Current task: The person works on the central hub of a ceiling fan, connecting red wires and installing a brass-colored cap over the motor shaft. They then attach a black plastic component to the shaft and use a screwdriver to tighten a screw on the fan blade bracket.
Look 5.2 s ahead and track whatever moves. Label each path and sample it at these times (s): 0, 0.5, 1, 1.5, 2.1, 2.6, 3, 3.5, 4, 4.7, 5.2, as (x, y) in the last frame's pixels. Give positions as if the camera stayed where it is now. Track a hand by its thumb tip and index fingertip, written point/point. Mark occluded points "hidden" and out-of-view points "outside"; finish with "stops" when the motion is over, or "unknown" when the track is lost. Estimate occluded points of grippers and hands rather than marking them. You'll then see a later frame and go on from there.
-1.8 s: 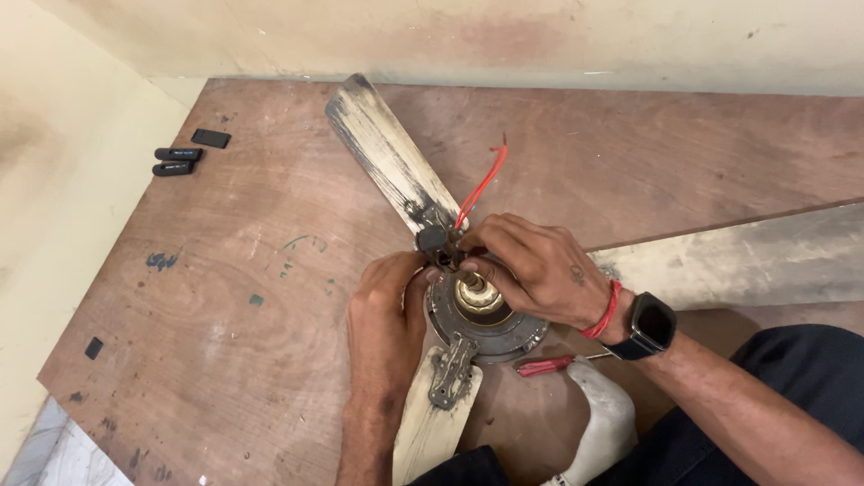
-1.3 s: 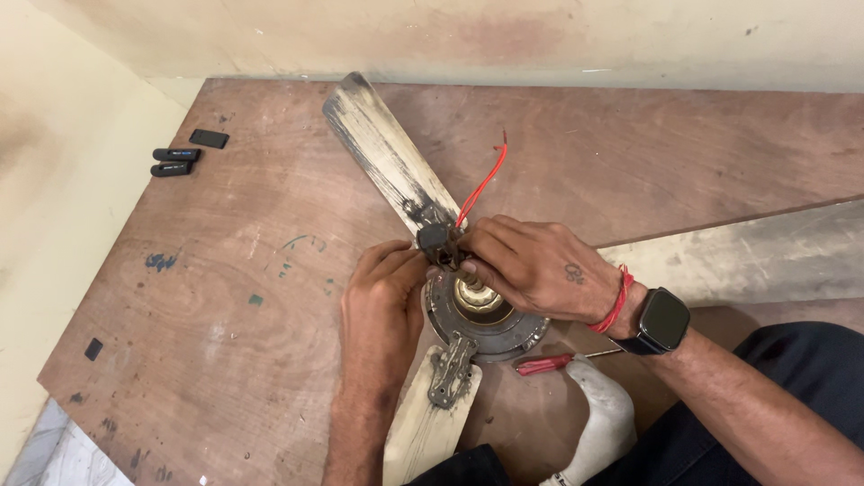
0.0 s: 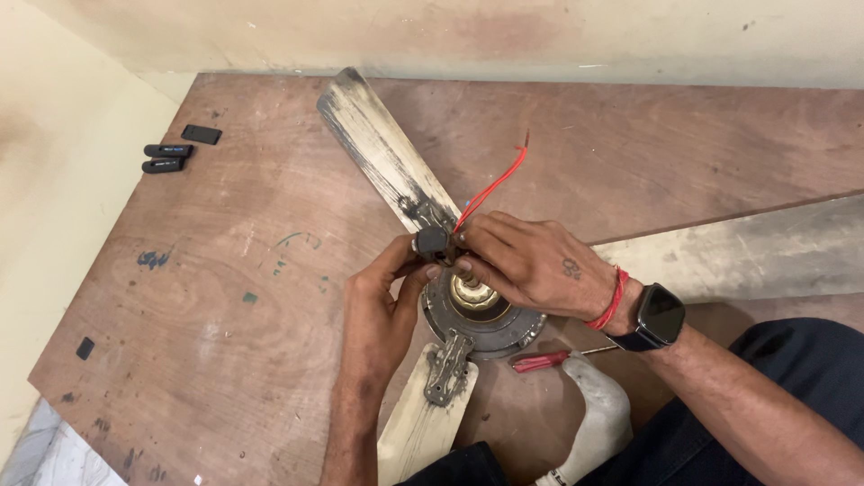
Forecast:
black fan shackle with bolt: (433, 244) (431, 243) (430, 246) (429, 245) (436, 249) (443, 245) (444, 245) (443, 245) (446, 247) (430, 236) (407, 222)
left hand: (432, 268)/(432, 242) (422, 269)/(421, 245) (413, 265)/(423, 252) (410, 271)/(422, 254) (418, 275)/(428, 255) (420, 278)/(431, 256) (425, 273)/(429, 253) (423, 274)/(429, 252) (424, 274)/(433, 254) (417, 274)/(419, 246) (436, 330)/(417, 291)
right hand: (462, 267)/(468, 239) (464, 268)/(470, 241) (457, 268)/(461, 248) (462, 266)/(471, 244) (464, 269)/(468, 249) (465, 271)/(475, 253) (471, 266)/(468, 253) (470, 264)/(471, 239) (472, 274)/(485, 252) (466, 264)/(478, 244) (492, 296)/(499, 277)

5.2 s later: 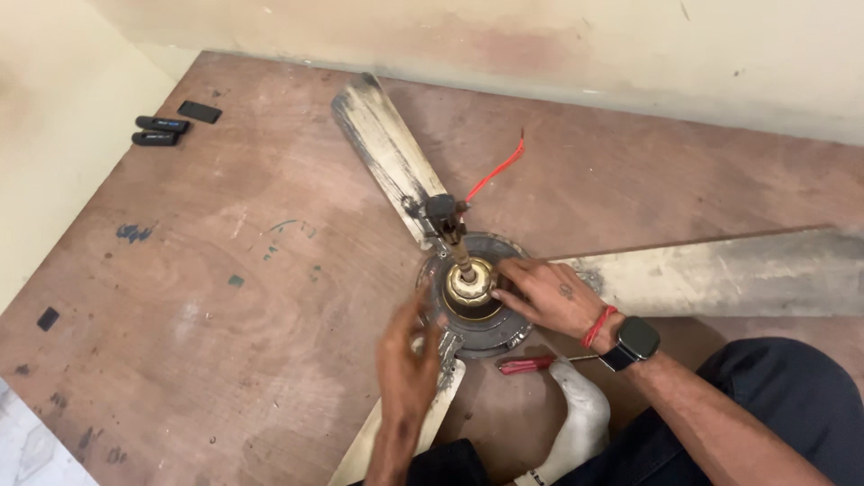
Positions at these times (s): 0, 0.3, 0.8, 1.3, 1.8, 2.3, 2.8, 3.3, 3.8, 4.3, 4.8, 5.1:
red-handled screwdriver: (543, 363) (543, 363) (543, 363) (543, 363) (543, 363) (543, 363) (543, 363) (543, 363) (549, 375) (529, 321) (540, 233) (542, 244)
left hand: (443, 322)/(426, 283) (454, 405)/(434, 359) (459, 421)/(437, 375) (463, 419)/(449, 379) (460, 412)/(449, 377) (461, 405)/(442, 367) (466, 409)/(444, 371) (469, 409)/(437, 363) (468, 410)/(421, 349) (469, 412)/(421, 346) (459, 429)/(423, 347) (451, 412)/(421, 343)
right hand: (495, 295)/(503, 278) (512, 297)/(511, 273) (569, 305)/(564, 289) (651, 332)/(644, 298) (700, 332)/(682, 311) (706, 338)/(698, 333) (691, 334)/(691, 335) (599, 386)/(594, 363) (546, 384)/(535, 365) (531, 333)/(520, 305) (545, 238)/(551, 187) (543, 251)/(547, 207)

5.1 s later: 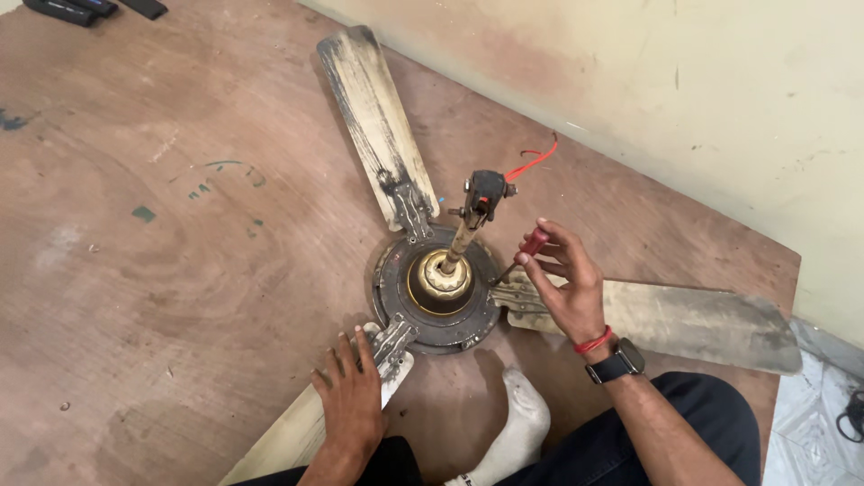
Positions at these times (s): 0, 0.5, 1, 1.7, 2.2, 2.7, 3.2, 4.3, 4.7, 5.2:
red-handled screwdriver: (525, 252) (521, 253) (519, 259) (516, 266) (516, 267) (512, 266) (506, 268) (517, 262) stops
right hand: (524, 260)/(541, 221) (519, 261)/(538, 224) (522, 257)/(536, 232) (525, 260)/(535, 244) (528, 260)/(534, 244) (520, 268)/(525, 244) (515, 264)/(520, 243) (537, 253)/(541, 238) stops

